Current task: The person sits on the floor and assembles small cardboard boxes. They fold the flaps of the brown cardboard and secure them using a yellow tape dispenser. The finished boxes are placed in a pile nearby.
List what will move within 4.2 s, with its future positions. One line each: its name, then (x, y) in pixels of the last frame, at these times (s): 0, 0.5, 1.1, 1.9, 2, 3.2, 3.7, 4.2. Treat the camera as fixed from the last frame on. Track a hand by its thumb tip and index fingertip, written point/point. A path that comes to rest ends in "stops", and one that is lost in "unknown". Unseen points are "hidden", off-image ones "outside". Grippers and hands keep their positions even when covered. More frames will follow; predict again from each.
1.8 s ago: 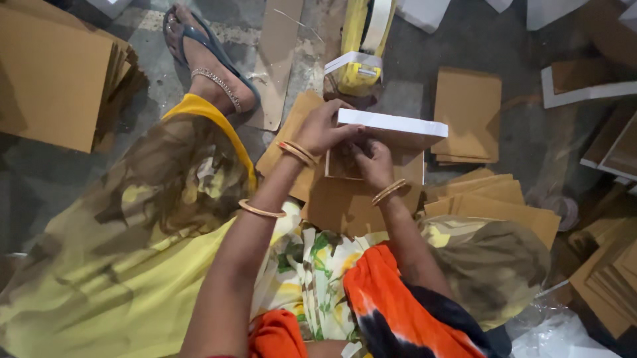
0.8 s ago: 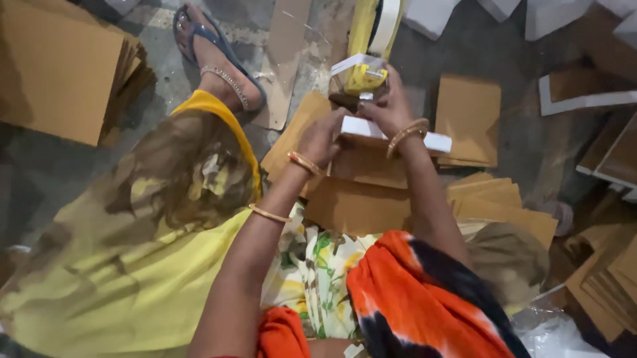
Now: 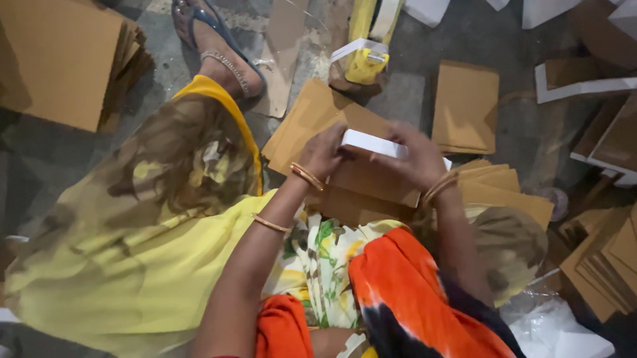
white L-shaped foam piece: hidden hidden hidden hidden hidden hidden (573, 126) (463, 124)
flat brown cardboard sheet: (309, 119) (309, 119) (309, 119) (309, 119) (309, 119) (309, 119) (331, 140) (352, 138)
left hand: (351, 154)/(345, 131) (368, 153)/(373, 110) (343, 161)/(332, 133) (336, 163)/(336, 140) (345, 168)/(344, 136) (364, 195)/(384, 164) (364, 175)/(376, 155) (328, 105)/(323, 92)
right hand: (376, 160)/(386, 131) (391, 171)/(395, 141) (414, 170)/(416, 151) (427, 123)/(447, 89) (477, 119)/(501, 100) (592, 135)/(612, 116) (545, 148)/(596, 135) (444, 172)/(514, 154)

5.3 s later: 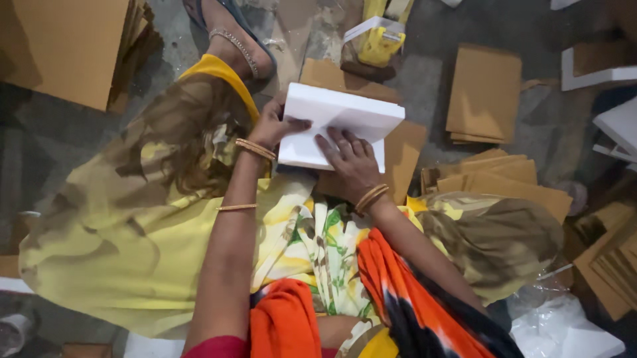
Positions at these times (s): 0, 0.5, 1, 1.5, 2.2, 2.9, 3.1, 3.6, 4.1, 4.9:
white L-shaped foam piece: (336, 124) (348, 124) (353, 128) (352, 127) (352, 124) (378, 105) (350, 108) (350, 111) stops
creased brown cardboard liner: (485, 92) (485, 92) (485, 92) (485, 92) (488, 89) (331, 149) (332, 153) (337, 143) (341, 144) (345, 144)
left hand: (310, 127)/(306, 102) (324, 120)/(327, 98) (333, 125)/(332, 102) (338, 124)/(332, 104) (340, 121)/(335, 102) (337, 117)/(332, 103) (342, 119)/(337, 102) (332, 128)/(334, 104) (337, 135)/(333, 107) (332, 131)/(332, 110)
right hand: (321, 175)/(320, 139) (324, 166)/(324, 135) (403, 107)/(394, 88) (426, 79)/(424, 76) (483, 101)/(492, 86) (352, 174)/(334, 158) (350, 180)/(333, 153) (345, 176)/(347, 139) (370, 143)/(387, 122) (378, 127)/(391, 122)

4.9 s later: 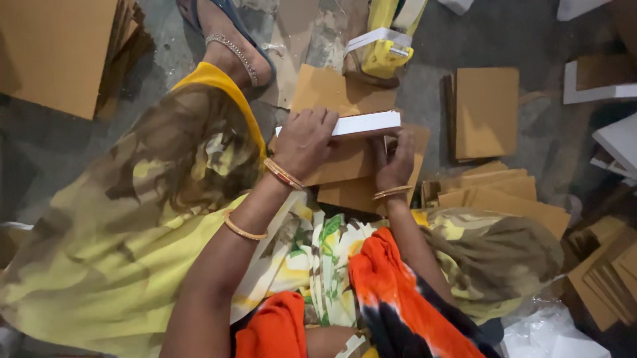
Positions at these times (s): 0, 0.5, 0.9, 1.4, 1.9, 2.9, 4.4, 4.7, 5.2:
white L-shaped foam piece: (350, 125) (352, 124) (349, 108) (354, 104) (354, 96) (357, 102) (364, 114) (384, 112) (380, 113)
creased brown cardboard liner: (343, 157) (344, 156) (346, 141) (352, 135) (349, 130) (351, 138) (352, 148) (371, 142) (371, 144)
left hand: (331, 142)/(331, 121) (330, 136)/(333, 120) (329, 111)/(334, 96) (334, 110)/(343, 91) (337, 106)/(342, 88) (336, 111)/(343, 91) (338, 111)/(353, 96) (322, 103)/(340, 83) (327, 110)/(342, 87)
right hand: (377, 138)/(391, 133) (377, 129)/(399, 100) (377, 118)/(389, 109) (427, 53)/(421, 51) (383, 122)/(381, 124) (412, 104)/(421, 62) (390, 131)/(394, 119) (424, 140)/(422, 120) (407, 39)/(402, 41)

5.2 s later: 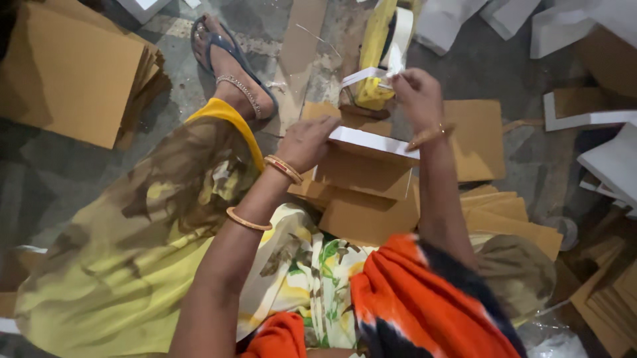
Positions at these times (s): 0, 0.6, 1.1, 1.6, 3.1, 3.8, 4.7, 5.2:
white L-shaped foam piece: (373, 142) (399, 138) (404, 139) (391, 136) (404, 143) (400, 136) (429, 93) (348, 122)
creased brown cardboard liner: (365, 171) (389, 164) (387, 163) (381, 169) (383, 176) (377, 171) (419, 138) (349, 154)
left hand: (325, 141)/(337, 121) (354, 141)/(364, 117) (359, 141)/(362, 120) (344, 146)/(356, 117) (369, 150)/(367, 122) (357, 147)/(358, 117) (381, 162)/(369, 133) (339, 130)/(340, 112)
right hand: (393, 78)/(389, 79) (358, 157)/(356, 151) (366, 158)/(368, 150) (378, 103)/(401, 69) (368, 106)/(400, 58) (367, 110)/(396, 71) (430, 141)/(451, 132) (389, 171)/(393, 164)

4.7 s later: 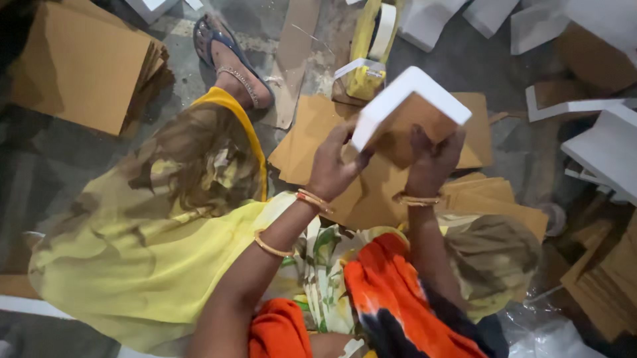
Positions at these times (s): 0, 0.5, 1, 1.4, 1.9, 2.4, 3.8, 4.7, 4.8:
white L-shaped foam piece: (410, 87) (339, 119) (341, 120) (342, 110) (342, 110) (344, 109) (371, 137) (397, 124) (399, 127)
creased brown cardboard liner: (403, 129) (341, 149) (339, 149) (337, 144) (338, 143) (341, 143) (360, 164) (387, 150) (389, 152)
left hand: (369, 152)/(357, 124) (331, 127)/(332, 110) (329, 122)/(332, 110) (336, 123)/(336, 103) (328, 120)/(335, 104) (330, 119)/(338, 103) (319, 127)/(330, 118) (349, 121)/(358, 111) (350, 127)/(357, 113)
right hand: (412, 132)/(432, 123) (379, 168)/(382, 163) (390, 78)/(387, 80) (368, 138)/(366, 140) (371, 133)/(385, 103) (370, 95)/(384, 69) (405, 158)/(409, 147) (361, 145)/(360, 142) (361, 147)/(359, 143)

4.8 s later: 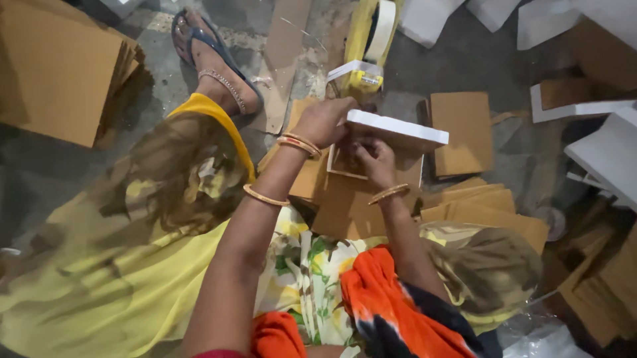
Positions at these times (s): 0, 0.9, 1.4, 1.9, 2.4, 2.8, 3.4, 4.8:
white L-shaped foam piece: (396, 126) (388, 129) (383, 146) (377, 166) (374, 166) (381, 149) hidden hidden
creased brown cardboard liner: (386, 154) (374, 161) (369, 172) (368, 195) (364, 194) (372, 181) hidden hidden
left hand: (344, 127)/(351, 112) (340, 139)/(349, 112) (334, 155)/(342, 128) (344, 167)/(345, 138) (346, 167)/(350, 145) (344, 162)/(341, 131) (335, 167)/(329, 138) (350, 163)/(349, 131)
right hand: (356, 147)/(354, 142) (370, 103)/(388, 70) (356, 128)/(382, 81) (360, 144)/(357, 121) (360, 131)/(365, 111) (411, 179)/(415, 153) (269, 273)/(237, 210) (499, 165)/(500, 158)

